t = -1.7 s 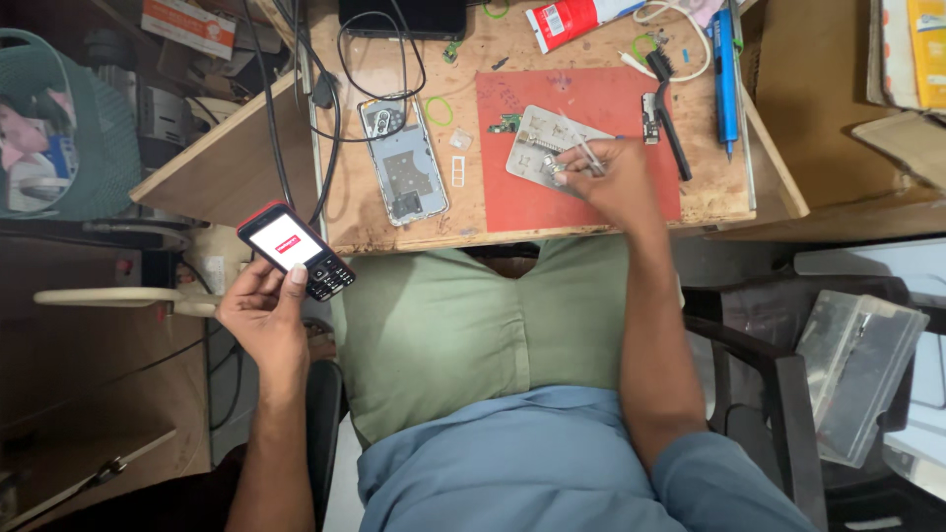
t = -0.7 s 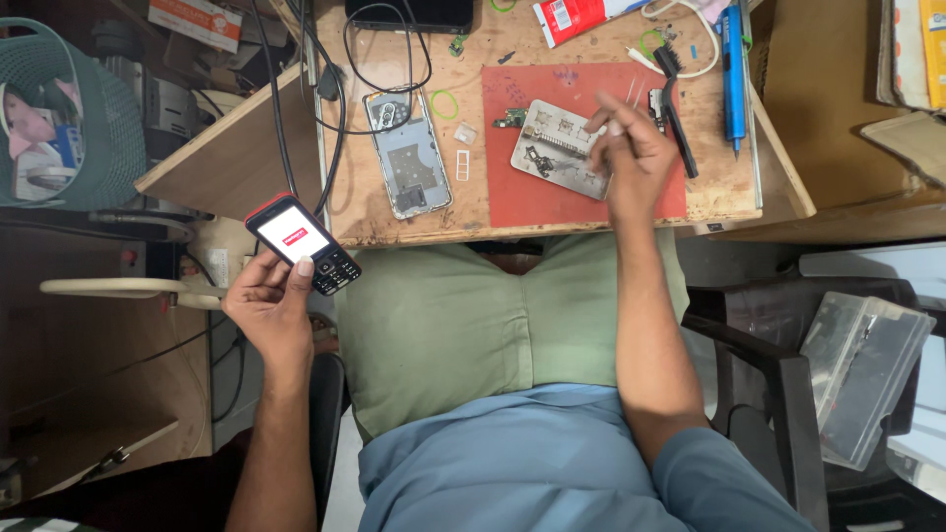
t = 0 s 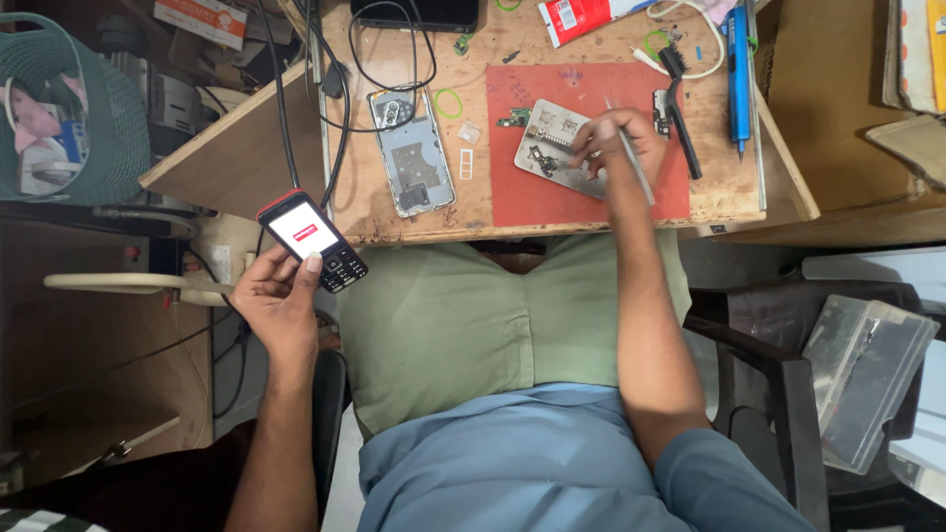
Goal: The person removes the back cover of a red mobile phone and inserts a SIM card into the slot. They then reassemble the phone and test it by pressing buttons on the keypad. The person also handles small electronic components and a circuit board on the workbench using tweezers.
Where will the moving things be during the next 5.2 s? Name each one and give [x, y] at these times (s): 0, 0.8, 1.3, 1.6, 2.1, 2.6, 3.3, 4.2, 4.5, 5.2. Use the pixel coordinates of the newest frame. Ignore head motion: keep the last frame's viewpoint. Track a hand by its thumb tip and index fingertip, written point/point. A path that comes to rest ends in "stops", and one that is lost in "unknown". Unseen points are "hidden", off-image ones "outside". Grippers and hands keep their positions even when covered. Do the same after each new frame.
red and black keypad phone: [312, 241] [376, 224] [367, 251] [355, 200] [346, 177] [201, 184] stops
metal tweezers: [633, 155] [587, 168] [585, 171] [584, 172] [587, 169] [547, 194] [632, 174] [634, 167] [650, 171] [661, 169]
small black circuit board with metal port: [545, 161] [545, 161] [545, 161] [545, 161] [545, 161] [516, 167] [527, 190] [516, 190] [517, 192] [547, 224]
left hand: [314, 258]/[298, 237] [373, 233]/[358, 206] [358, 259]/[327, 195] [347, 211]/[317, 165] [371, 190]/[358, 192] [511, 180]/[511, 146] [518, 203]/[516, 191] [508, 198]/[504, 188] [508, 199]/[503, 189] [540, 231]/[536, 222]
right hand: [603, 120]/[595, 126] [552, 157]/[564, 150] [554, 162]/[561, 155] [551, 161]/[558, 155] [555, 158]/[561, 148] [527, 192]/[537, 172] [607, 145]/[619, 138] [608, 148]/[616, 146] [627, 142]/[634, 144] [632, 135]/[637, 130]

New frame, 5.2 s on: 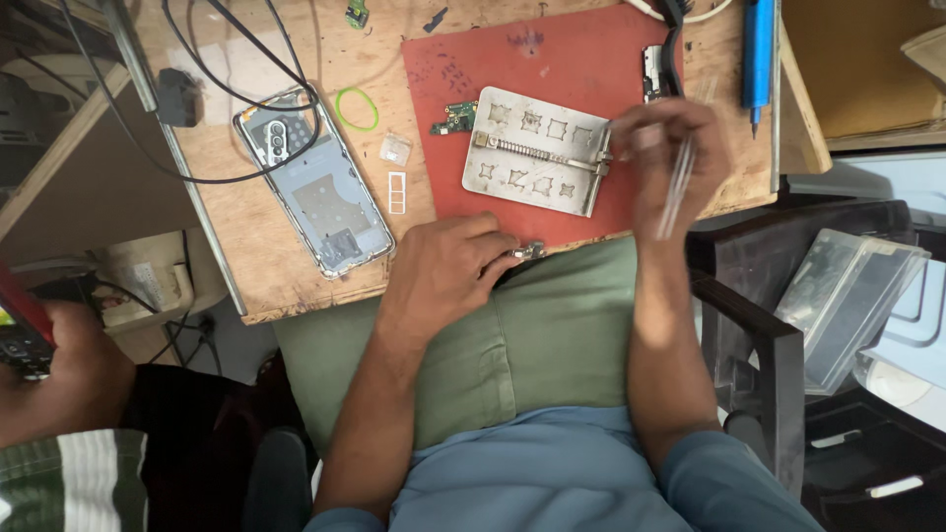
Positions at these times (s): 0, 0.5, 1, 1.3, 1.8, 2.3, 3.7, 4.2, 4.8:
metal tweezers: [680, 174] [619, 174] [685, 163] [633, 166] [623, 163] [620, 166] [609, 153] stops
silver metal circuit board holder: [538, 152] [565, 143] [633, 112] [589, 128] [582, 125] [574, 125] [548, 125] stops
small black circuit board with metal port: [526, 251] [519, 247] [484, 203] [435, 173] [430, 170] stops
small dark tapered circuit board: hidden [495, 160] [495, 160] [495, 160] [495, 165] [504, 177] stops
left hand: [519, 261]/[512, 247] [509, 262]/[503, 246] [474, 210]/[466, 198] [426, 190]/[419, 175] [516, 186]/[483, 144] [510, 202]/[494, 144] [506, 201]/[498, 202] stops
right hand: [640, 125]/[647, 110] [589, 159]/[584, 141] [658, 148]/[661, 131] [604, 149]/[605, 132] [598, 147]/[597, 132] [589, 149]/[591, 130] [577, 147]/[572, 134] stops

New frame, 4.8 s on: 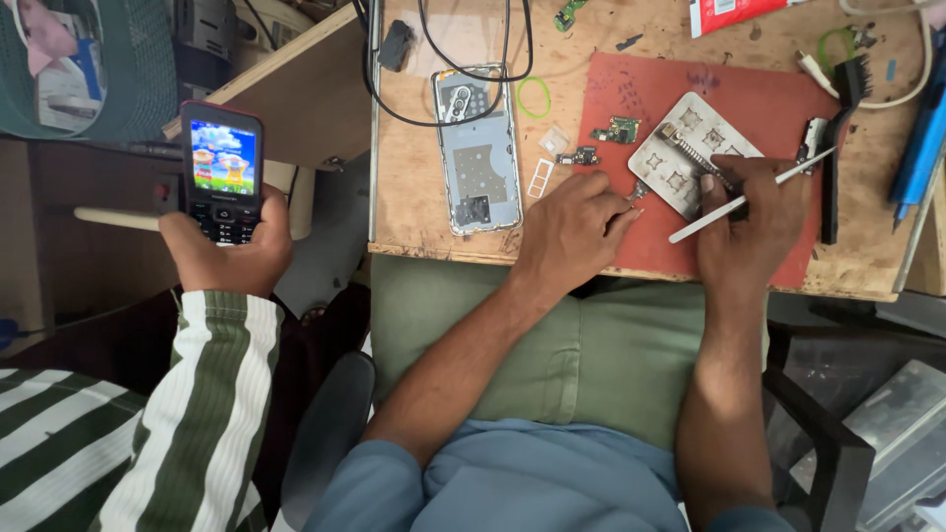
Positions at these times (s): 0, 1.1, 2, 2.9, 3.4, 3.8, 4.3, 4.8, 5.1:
red and black keypad phone: [223, 173] [223, 173] [223, 173] [351, 159] [465, 92] [442, 146] [436, 160] stops
metal tweezers: [748, 198] [751, 196] [754, 196] [797, 204] [534, 161] [507, 197] [504, 210] [499, 217] [498, 219]
silver metal circuit board holder: [698, 160] [697, 158] [698, 159] [725, 161] [728, 151] stops
left hand: [637, 214]/[627, 209] [643, 206]/[627, 204] [336, 198]/[251, 123] [369, 164]/[325, 138] [436, 109]/[423, 59] [449, 188]/[401, 112] [445, 198]/[396, 125] [442, 205]/[390, 130] [443, 206]/[391, 134]
right hand: [711, 187]/[720, 171] [713, 185]/[722, 170] [715, 184]/[725, 168] [729, 176]/[760, 149] [477, 151]/[471, 64] [461, 190]/[456, 111] [456, 202]/[459, 117] [449, 204]/[449, 120] [450, 209]/[449, 122]

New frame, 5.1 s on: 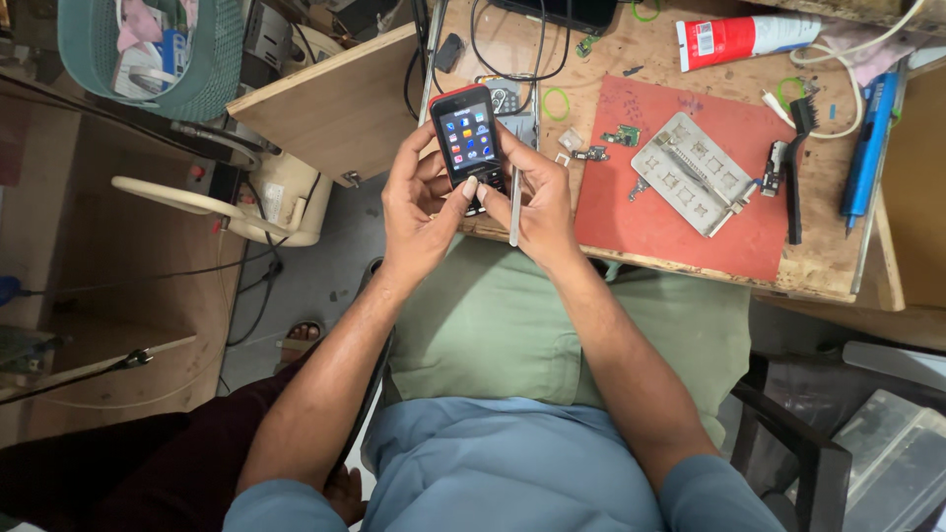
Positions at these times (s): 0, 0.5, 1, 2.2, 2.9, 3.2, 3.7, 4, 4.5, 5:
red and black keypad phone: [469, 149] [467, 152] [465, 154] [461, 158] [459, 160] stops

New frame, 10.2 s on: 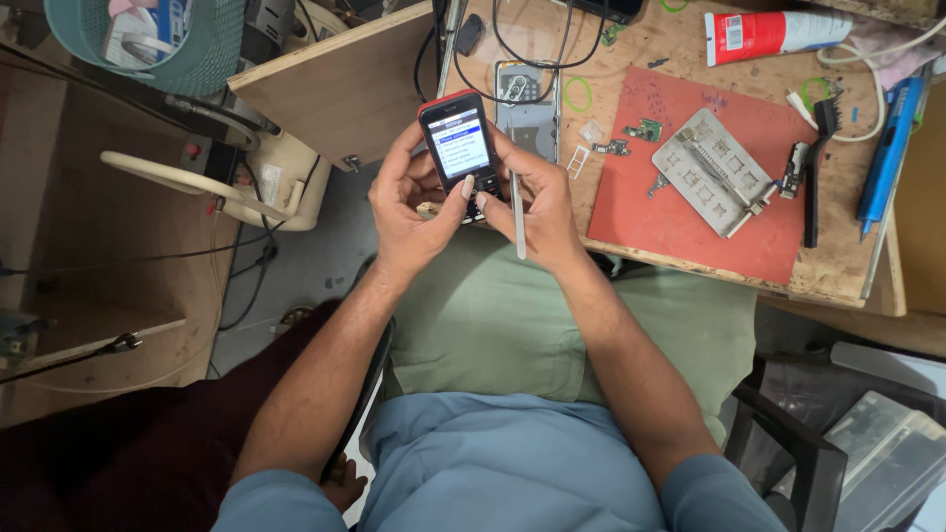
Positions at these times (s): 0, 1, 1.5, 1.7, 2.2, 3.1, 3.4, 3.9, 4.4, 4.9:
metal tweezers: [517, 210] [523, 212] [519, 215] [521, 215] [519, 214] [521, 221] [517, 212] [536, 210] stops
left hand: [468, 182]/[429, 115] [461, 176]/[425, 110] [447, 161]/[435, 125] [451, 164]/[443, 140] [447, 161]/[443, 149] [439, 155]/[436, 136] [445, 156]/[440, 133] stops
right hand: [478, 196]/[481, 121] [484, 197]/[481, 121] [483, 201]/[480, 124] [482, 200]/[479, 125] [479, 201]/[476, 126] [490, 190]/[491, 173] [486, 193]/[491, 177] [499, 185]/[501, 170] stops

